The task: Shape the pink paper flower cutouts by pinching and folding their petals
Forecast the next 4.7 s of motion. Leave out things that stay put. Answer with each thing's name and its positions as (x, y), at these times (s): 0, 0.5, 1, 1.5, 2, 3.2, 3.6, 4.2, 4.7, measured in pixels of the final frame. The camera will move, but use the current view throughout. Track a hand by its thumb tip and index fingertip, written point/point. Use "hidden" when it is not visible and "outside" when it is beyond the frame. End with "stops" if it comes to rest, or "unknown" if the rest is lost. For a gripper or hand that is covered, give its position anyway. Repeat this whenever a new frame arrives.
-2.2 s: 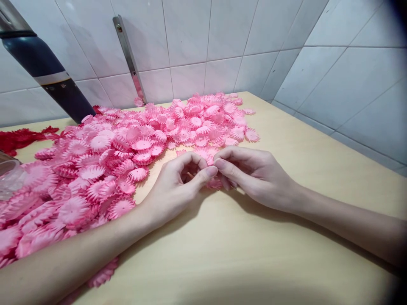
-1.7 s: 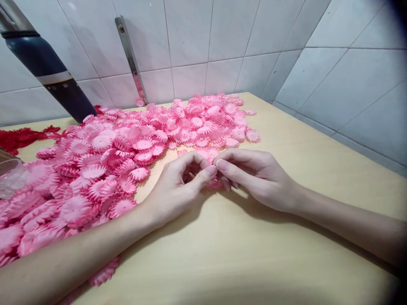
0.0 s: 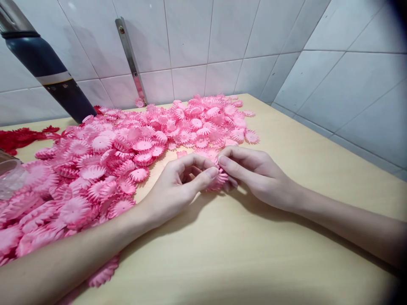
pink paper flower cutout: (219, 174) (219, 174) (229, 150) (225, 150) (212, 164) (213, 163) (212, 161) (212, 168) (213, 165)
left hand: (227, 172)/(221, 177) (229, 175)/(219, 177) (204, 155)/(196, 164) (200, 154)/(184, 147) (219, 167)/(211, 171) (220, 165)/(215, 174) (216, 164)/(215, 172) (223, 170)/(214, 175) (217, 166)/(217, 174)
right hand: (219, 163)/(224, 178) (218, 164)/(225, 178) (227, 146)/(232, 154) (227, 142)/(229, 151) (215, 165)/(215, 176) (214, 165)/(216, 172) (216, 162)/(219, 169) (214, 167)/(215, 177) (215, 165)/(217, 173)

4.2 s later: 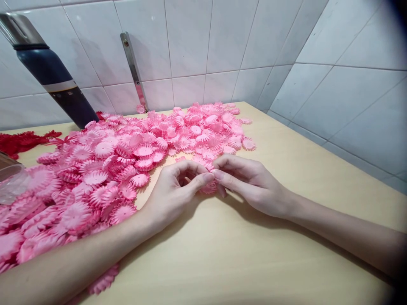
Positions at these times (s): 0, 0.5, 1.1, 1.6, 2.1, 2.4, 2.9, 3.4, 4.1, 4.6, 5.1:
pink paper flower cutout: (211, 174) (212, 171) (211, 171) (211, 171) (208, 173) (209, 175) (218, 168) (207, 176) (228, 152) (224, 152) (227, 165)
left hand: (222, 176)/(212, 181) (216, 172)/(215, 180) (215, 172)/(217, 181) (215, 170)/(213, 179) (208, 168)/(208, 172) (209, 172)/(202, 166) (207, 170)/(198, 166) (210, 171)/(197, 169) (204, 169)/(203, 168) (200, 168)/(201, 163) (206, 170)/(198, 161)
right hand: (213, 173)/(214, 182) (214, 171)/(215, 179) (213, 169)/(216, 176) (213, 172)/(214, 177) (212, 174)/(215, 177) (211, 177)/(213, 180) (215, 164)/(220, 170) (209, 177)/(211, 178) (225, 150)/(233, 153) (227, 148)/(231, 154) (226, 158)/(236, 170)

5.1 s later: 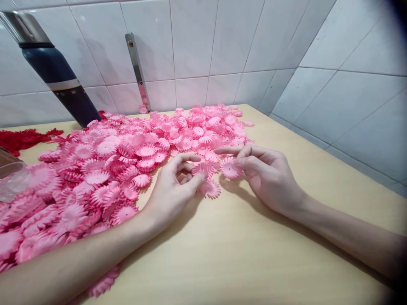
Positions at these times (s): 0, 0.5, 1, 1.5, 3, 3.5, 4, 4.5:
pink paper flower cutout: (230, 168) (222, 161) (216, 173) (213, 173) (217, 181) (205, 172) stops
left hand: (210, 173)/(201, 164) (210, 167)/(201, 184) (212, 172)/(207, 166) (212, 174)/(206, 167) (213, 179)/(211, 186) (200, 168)/(198, 158) (195, 165)/(185, 152) (185, 156)/(181, 143)
right hand: (230, 161)/(240, 173) (225, 158)/(234, 166) (217, 172)/(222, 159) (213, 187)/(217, 165) (218, 170)/(224, 162) (228, 149)/(230, 148) (241, 146)/(236, 128) (218, 168)/(214, 165)

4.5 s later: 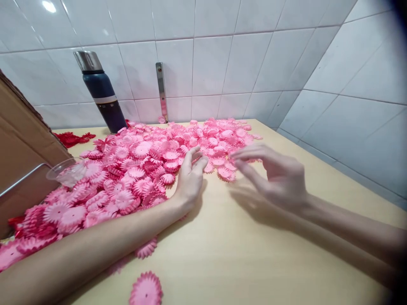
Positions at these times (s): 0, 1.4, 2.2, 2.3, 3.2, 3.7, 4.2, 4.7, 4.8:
deep pink layered flower cutout: (146, 291) (200, 242) (235, 166) (236, 168) (233, 174) (231, 172) (225, 172) (223, 178) (222, 178)
left hand: (207, 158)/(202, 148) (212, 141)/(209, 132) (242, 181)/(236, 160) (242, 181)/(236, 162) (242, 182)/(245, 170) (232, 179)/(236, 171) (229, 176)/(233, 169) (230, 179)/(229, 163) (228, 181)/(228, 163)
right hand: (236, 168)/(234, 164) (194, 249)/(203, 250) (232, 174)/(242, 185) (235, 170)/(246, 184) (243, 174)/(241, 191) (247, 168)/(244, 189) (239, 176)/(236, 176) stops

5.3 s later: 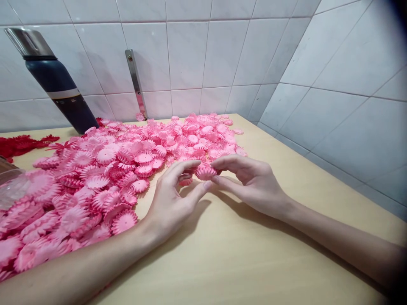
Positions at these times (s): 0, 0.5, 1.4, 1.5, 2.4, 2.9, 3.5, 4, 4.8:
deep pink layered flower cutout: (205, 172) (207, 177) (208, 173) (206, 172) (210, 183) (211, 181) (209, 178) (210, 176) (207, 183)
left hand: (211, 182)/(205, 165) (204, 183)/(203, 178) (213, 182)/(207, 176) (213, 181)/(205, 175) (213, 178)/(207, 183) (217, 185)/(211, 192) (208, 173)/(200, 181) (207, 174)/(196, 175) (212, 190)/(207, 188)
right hand: (213, 180)/(210, 169) (213, 181)/(214, 177) (216, 173)/(217, 163) (216, 173)/(214, 171) (216, 195)/(212, 187) (211, 197)/(210, 192) (214, 186)/(213, 190) (214, 187)/(224, 190) (204, 194)/(217, 195)

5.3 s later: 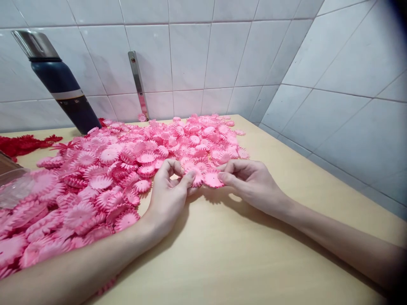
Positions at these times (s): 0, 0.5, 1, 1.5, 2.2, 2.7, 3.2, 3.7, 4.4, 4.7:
deep pink layered flower cutout: (212, 179) (220, 166) (212, 176) (212, 183) (208, 184) (209, 181) (224, 157) (214, 176) (217, 180) (219, 181)
left hand: (199, 170)/(180, 173) (226, 192)/(207, 184) (214, 180)/(212, 179) (215, 186)/(212, 189) (209, 185)/(211, 193) (210, 183)/(211, 192) (189, 163)/(189, 164) (218, 186)/(215, 166) (218, 183)/(230, 196) (220, 185)/(230, 200)
right hand: (215, 177)/(229, 185) (221, 166)/(225, 171) (215, 180)/(216, 183) (216, 185)/(217, 190) (213, 192)/(213, 175) (213, 197)/(215, 177) (231, 157)/(233, 150) (216, 176)/(214, 168) (215, 180)/(222, 182) (216, 184)/(223, 190)

